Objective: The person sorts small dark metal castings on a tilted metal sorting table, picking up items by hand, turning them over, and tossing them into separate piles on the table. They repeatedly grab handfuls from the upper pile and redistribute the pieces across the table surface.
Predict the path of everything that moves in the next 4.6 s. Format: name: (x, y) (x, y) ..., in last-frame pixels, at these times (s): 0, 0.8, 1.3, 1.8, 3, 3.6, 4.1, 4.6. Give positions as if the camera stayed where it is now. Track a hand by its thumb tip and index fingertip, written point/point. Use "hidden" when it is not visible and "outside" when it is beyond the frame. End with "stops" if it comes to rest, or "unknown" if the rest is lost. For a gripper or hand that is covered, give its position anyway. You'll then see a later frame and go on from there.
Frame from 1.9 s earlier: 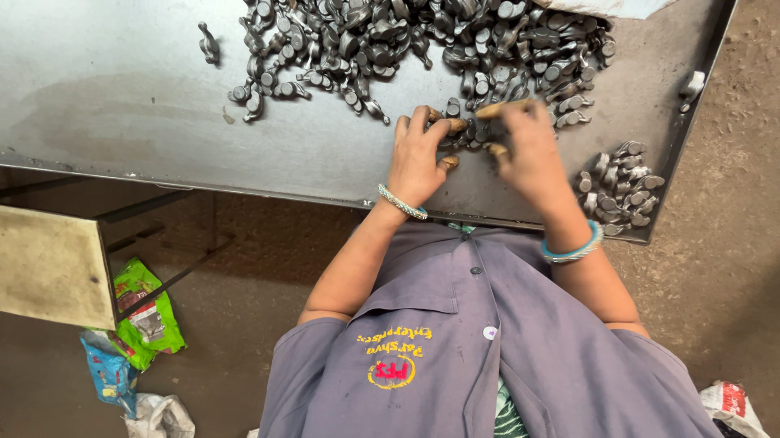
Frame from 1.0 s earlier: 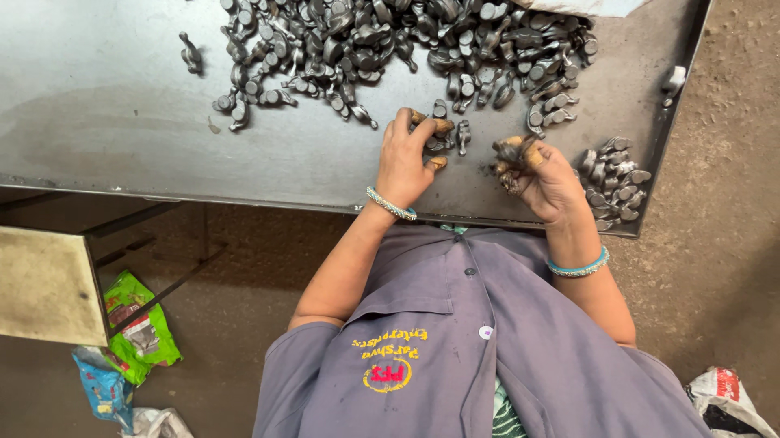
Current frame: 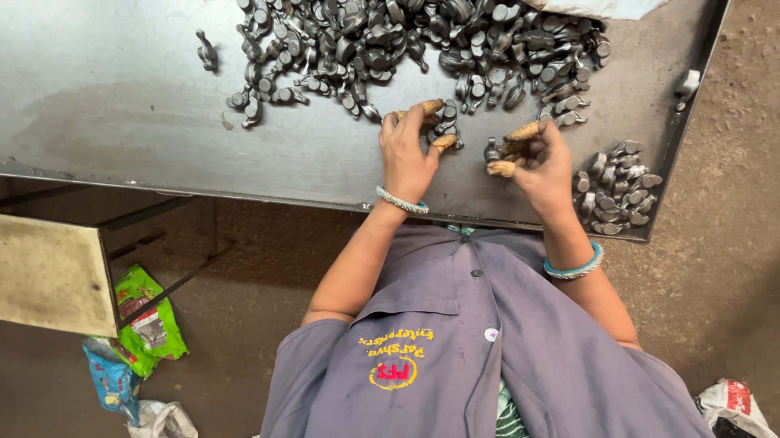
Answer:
dark metal casting: (495, 152) (541, 82) hidden hidden hidden hidden hidden hidden
dark metal casting: (448, 113) (446, 114) (477, 152) (492, 161) hidden hidden hidden hidden
dark metal casting: hidden hidden hidden hidden (494, 154) (515, 153) hidden hidden
dark metal casting: hidden hidden hidden (515, 96) (515, 96) (515, 96) (516, 98) (506, 130)
left hand: (436, 144)/(430, 111) (437, 128)/(424, 105) (457, 148)/(462, 137) (459, 150)/(453, 138) (447, 152)/(464, 89) (448, 157)/(461, 95) stops
right hand: (495, 158)/(515, 130) (558, 110)/(564, 80) (496, 146)/(488, 137) (498, 158)/(501, 151) (498, 164)/(504, 141) (537, 152)/(521, 139) (504, 111)/(531, 82) (500, 142)/(527, 120)

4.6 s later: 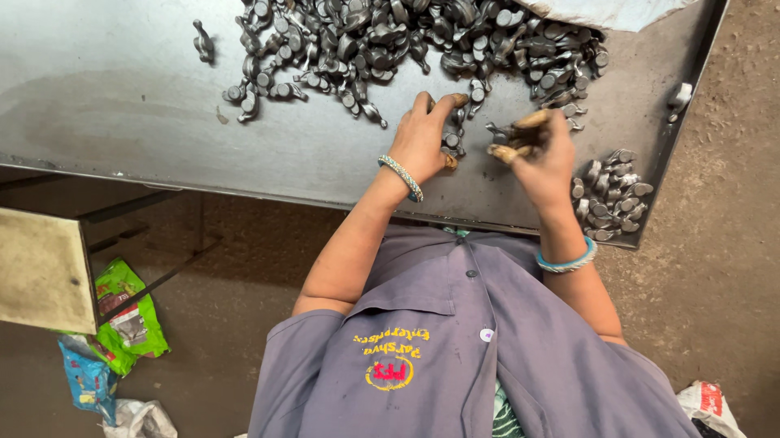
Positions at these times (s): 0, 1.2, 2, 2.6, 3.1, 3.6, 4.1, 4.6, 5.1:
dark metal casting: hidden (482, 129) (506, 159) hidden hidden hidden hidden hidden hidden
dark metal casting: hidden hidden (463, 128) (467, 132) (514, 144) (494, 161) hidden hidden hidden
dark metal casting: hidden hidden hidden hidden hidden hidden (414, 139) (493, 155) (498, 156)
left hand: (448, 161)/(458, 99) (443, 154)/(447, 112) (445, 156)/(439, 118) (436, 170)/(426, 128) (463, 159)/(458, 128) (469, 163)/(460, 140) (430, 139)/(423, 118) (477, 172)/(471, 143) (476, 166)/(474, 151)
right hand: (497, 146)/(524, 125) (492, 139)/(492, 118) (522, 156)/(515, 138) (475, 142)/(465, 123) (516, 158)/(535, 126) (497, 156)/(496, 143) (479, 158)/(458, 145) (517, 161)/(532, 128) (519, 157)/(528, 133)

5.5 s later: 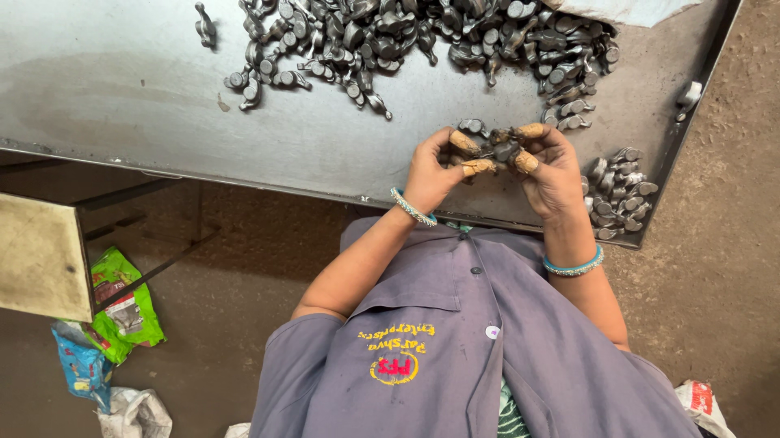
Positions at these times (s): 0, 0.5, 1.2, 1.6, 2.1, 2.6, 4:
heap of dark metal castings: (418, 39) (418, 39) (418, 39) (418, 39) (418, 39) outside (450, 13)
dark metal casting: (501, 151) (577, 33) hidden hidden hidden hidden hidden
dark metal casting: (473, 127) (473, 127) (491, 129) (487, 139) (534, 36) hidden hidden
left hand: (481, 162)/(474, 151) (460, 149)/(444, 138) (469, 151)/(473, 130) (479, 141)/(475, 133) (332, 115)/(280, 52) (310, 101)/(287, 8) unknown
right hand: (519, 150)/(524, 125) (558, 79)/(582, 52) (512, 127)/(517, 109) (503, 133)/(500, 124) (545, 26)/outside (369, 103)/(320, 30) (479, 189)/(467, 153)

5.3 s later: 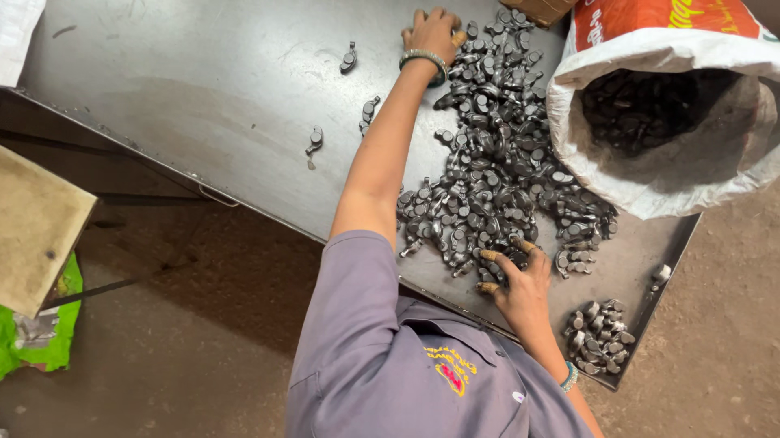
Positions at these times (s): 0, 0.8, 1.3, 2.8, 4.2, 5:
heap of dark metal castings: (500, 170) (489, 178) (490, 182) (506, 194) stops
left hand: (482, 32)/(473, 11) (393, 65)/(367, 30) (376, 164)/(334, 126) (440, 232)/(421, 172) (493, 269)/(491, 264) (469, 231)/(471, 231)
right hand: (486, 287)/(492, 255) (486, 283)/(489, 249) (481, 283)/(483, 251) (507, 296)/(509, 273) (524, 283)/(532, 265) (508, 289)/(522, 270)

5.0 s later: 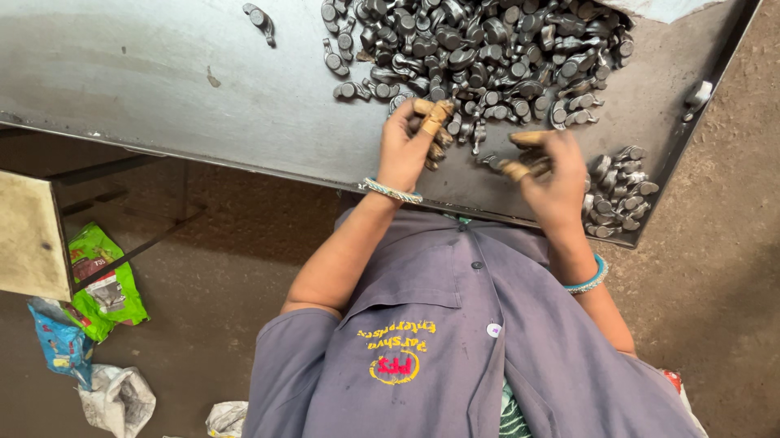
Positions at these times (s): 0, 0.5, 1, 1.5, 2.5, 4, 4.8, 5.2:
dark metal casting: (495, 162) (526, 144) hidden hidden hidden hidden hidden hidden
dark metal casting: hidden hidden hidden (499, 156) (527, 128) hidden hidden hidden
dark metal casting: hidden hidden hidden hidden hidden (486, 126) (497, 152) (502, 149)
left hand: (445, 110)/(448, 110) (476, 156)/(480, 133) (478, 159)/(492, 142) (483, 140)/(487, 134) (469, 141)/(474, 133) (455, 129)/(456, 115) stops
right hand: (504, 168)/(518, 141) (531, 146)/(542, 122) (525, 129)/(527, 114) (511, 167)/(517, 144) (522, 134)/(538, 112) (546, 129)/(572, 102) (501, 156)/(512, 136) (510, 146)/(502, 139)

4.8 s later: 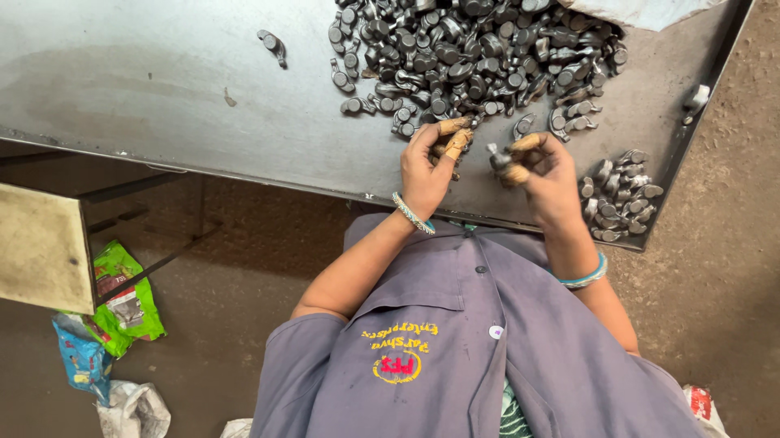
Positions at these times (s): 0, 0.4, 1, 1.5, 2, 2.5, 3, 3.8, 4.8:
dark metal casting: hidden hidden (470, 132) (511, 151) (538, 119) hidden hidden hidden hidden
dark metal casting: hidden hidden hidden hidden hidden (496, 150) (517, 144) hidden hidden
left hand: (459, 143)/(460, 121) (460, 139)/(461, 121) (445, 132)/(439, 109) (455, 140)/(448, 117) (470, 156)/(470, 129) (462, 150)/(461, 124) (464, 149)/(462, 123) (476, 156)/(476, 130) (476, 164)/(475, 146)
right hand: (504, 163)/(515, 144) (513, 153)/(505, 147) (459, 152)/(481, 108) (520, 159)/(515, 130) (551, 141)/(566, 105) (502, 164)/(510, 137) (513, 152)/(535, 129) (513, 169)/(515, 143) (507, 163)/(502, 152)

